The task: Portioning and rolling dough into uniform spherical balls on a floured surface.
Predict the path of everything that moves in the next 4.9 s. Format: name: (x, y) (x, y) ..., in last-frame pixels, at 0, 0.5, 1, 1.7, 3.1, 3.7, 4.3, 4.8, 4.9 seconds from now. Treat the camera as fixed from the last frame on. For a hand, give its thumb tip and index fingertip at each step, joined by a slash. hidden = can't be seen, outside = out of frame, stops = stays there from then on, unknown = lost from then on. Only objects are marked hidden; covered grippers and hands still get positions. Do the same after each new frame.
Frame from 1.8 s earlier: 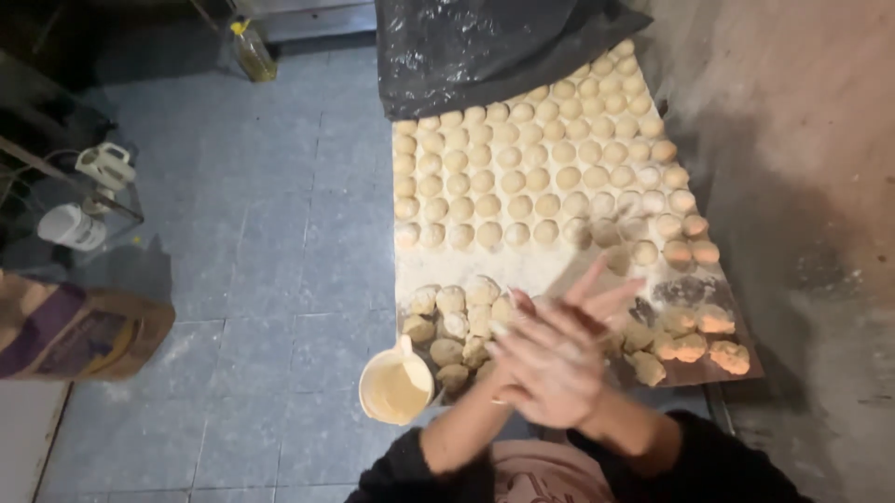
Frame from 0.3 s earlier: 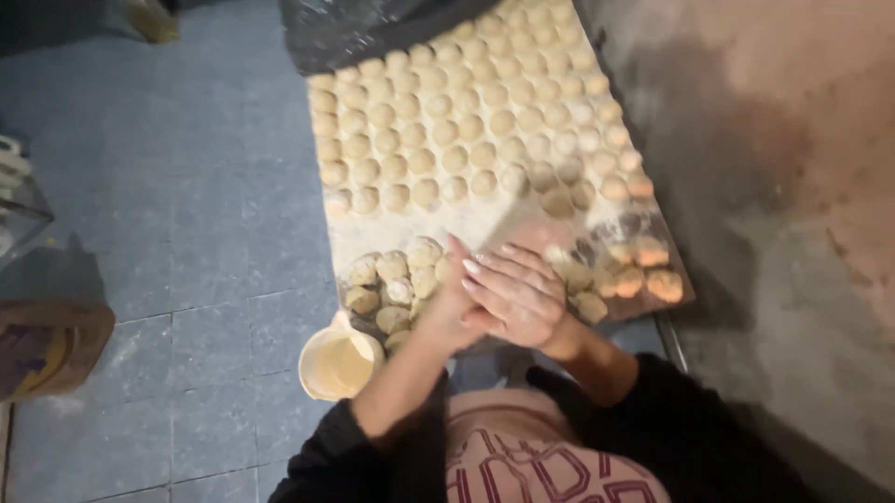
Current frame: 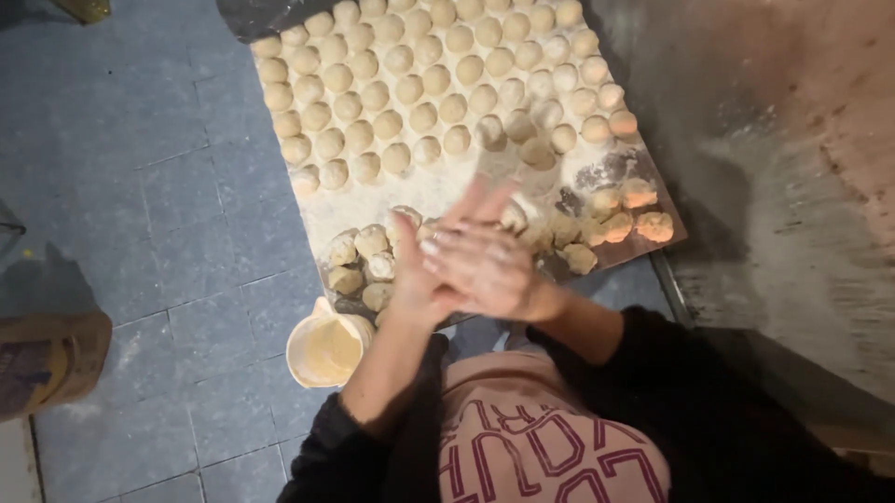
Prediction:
pale dough ball: hidden (446, 241) (518, 148) (515, 164) stops
pale dough ball: hidden hidden (503, 223) (503, 223) (462, 261) (447, 248) (446, 252) (439, 256) (426, 260)
left hand: (403, 208)/(489, 182) (404, 223)/(353, 205) (341, 326)/(328, 314) (348, 329)/(341, 317) (452, 262)/(446, 228) (434, 249)/(428, 218) (427, 239)/(427, 216) (419, 235)/(421, 214) (418, 236)/(428, 222)
right hand: (426, 314)/(422, 270) (447, 232)/(443, 211) (491, 185)/(504, 148) (500, 194)/(502, 184) (453, 269)/(458, 259) (435, 261)/(444, 251) (436, 262)/(441, 255) (437, 262)/(437, 262) (430, 269)/(426, 270)

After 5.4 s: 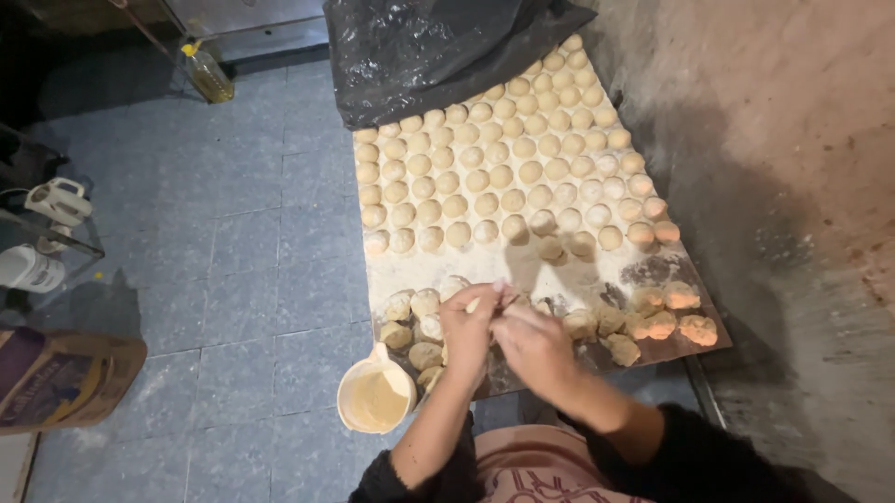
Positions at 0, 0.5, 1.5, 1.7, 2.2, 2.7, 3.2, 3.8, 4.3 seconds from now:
pale dough ball: (482, 310) (488, 310) (498, 310) (495, 308) (485, 308) (481, 301) hidden hidden (501, 294)
left hand: (498, 286)/(508, 286) (502, 287)/(506, 289) (498, 278)/(507, 281) (493, 276)/(504, 273) (494, 279)/(500, 278) (472, 268)/(476, 268) (432, 277)/(546, 235) (428, 260)/(525, 248) (460, 303)/(426, 274)
right hand: (499, 319)/(501, 320) (503, 316)/(504, 315) (501, 303)/(506, 306) (501, 310)/(502, 308) (495, 307)/(499, 307) (494, 311)/(495, 309) (496, 376)/(477, 336) (461, 345)/(458, 320) (498, 274)/(504, 239)

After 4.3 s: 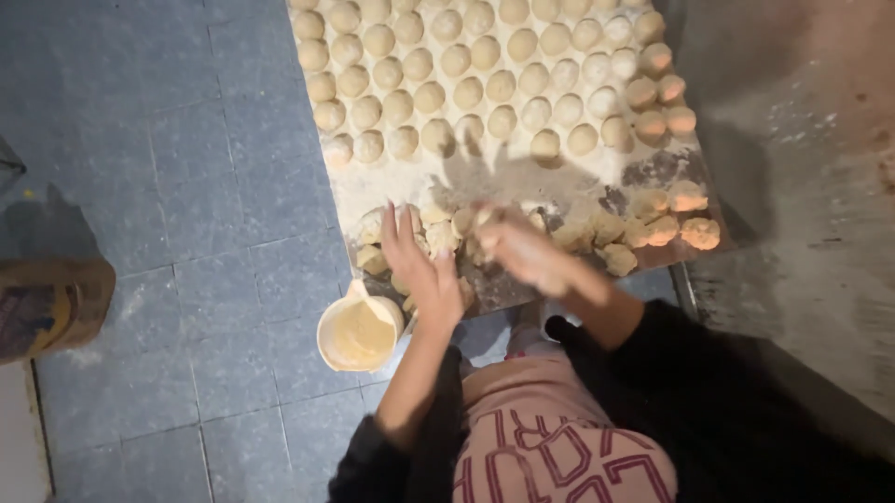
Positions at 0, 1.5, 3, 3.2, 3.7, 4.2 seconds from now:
pale dough ball: (488, 224) (509, 172) stops
pale dough ball: hidden (425, 264) (436, 253) (461, 268) (450, 268) (443, 255)
left hand: (440, 243)/(397, 205) (398, 220)/(421, 211) (445, 223)/(450, 214) (450, 224)/(449, 201) (443, 221)/(460, 198) (421, 213)/(431, 187)
right hand: (483, 197)/(489, 152) (440, 257)/(432, 244) (461, 265)/(458, 262) (469, 251)/(476, 243) (469, 244)/(473, 234) (465, 238)/(475, 233)

